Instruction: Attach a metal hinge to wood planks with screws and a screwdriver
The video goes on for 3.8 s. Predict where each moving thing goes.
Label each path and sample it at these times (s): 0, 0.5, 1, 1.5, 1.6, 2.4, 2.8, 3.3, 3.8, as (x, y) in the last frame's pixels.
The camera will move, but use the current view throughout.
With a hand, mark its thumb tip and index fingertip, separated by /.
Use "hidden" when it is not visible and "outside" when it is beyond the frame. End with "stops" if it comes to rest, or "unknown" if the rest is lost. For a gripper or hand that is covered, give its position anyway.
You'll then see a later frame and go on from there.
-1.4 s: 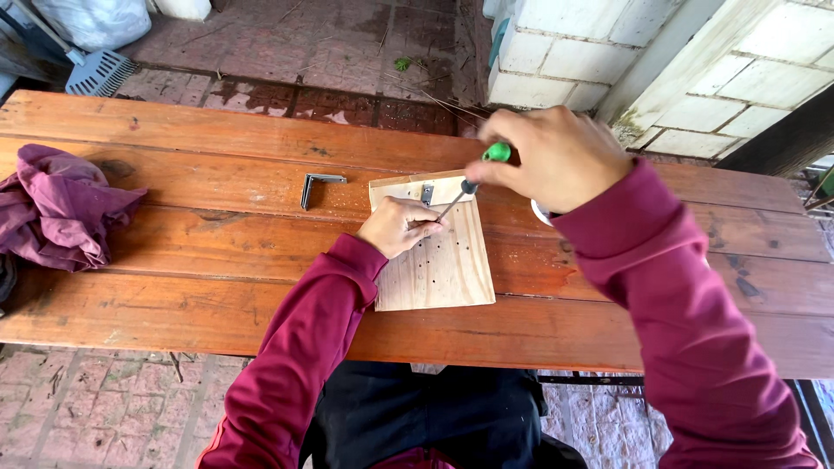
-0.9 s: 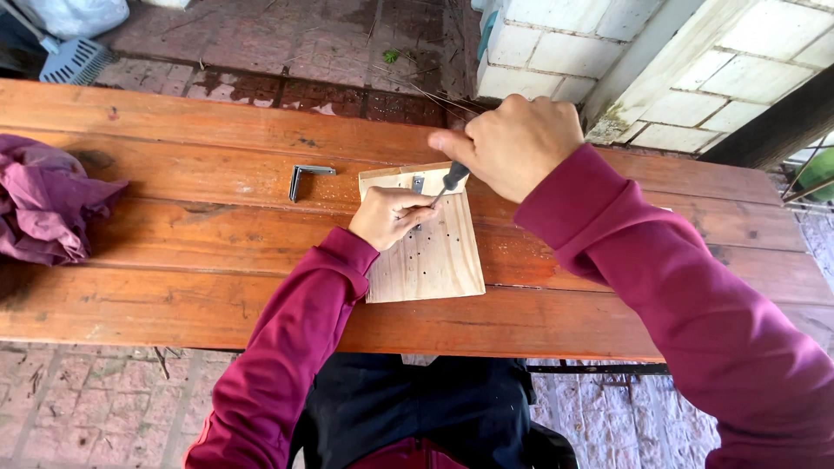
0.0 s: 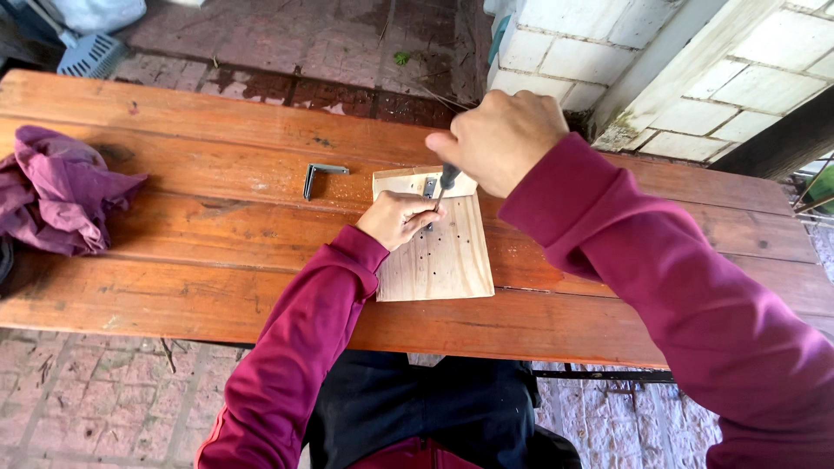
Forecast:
green and black screwdriver: (448, 177) (446, 181) (445, 176) (438, 184) (451, 181) (451, 183) (459, 170) (457, 195) (562, 249)
left hand: (438, 216)/(441, 213) (438, 217)/(441, 214) (439, 219)/(440, 218) (438, 221)/(439, 220) (436, 218)/(441, 216) (437, 222)/(441, 222) (436, 220)/(439, 225) (432, 224)/(437, 211) (429, 197)/(436, 163)
right hand: (430, 138)/(474, 153) (424, 147)/(472, 153) (421, 130)/(470, 149) (423, 145)/(465, 164) (432, 155)/(480, 163) (430, 136)/(494, 174) (445, 130)/(495, 145) (459, 202)/(471, 193) (579, 265)/(587, 248)

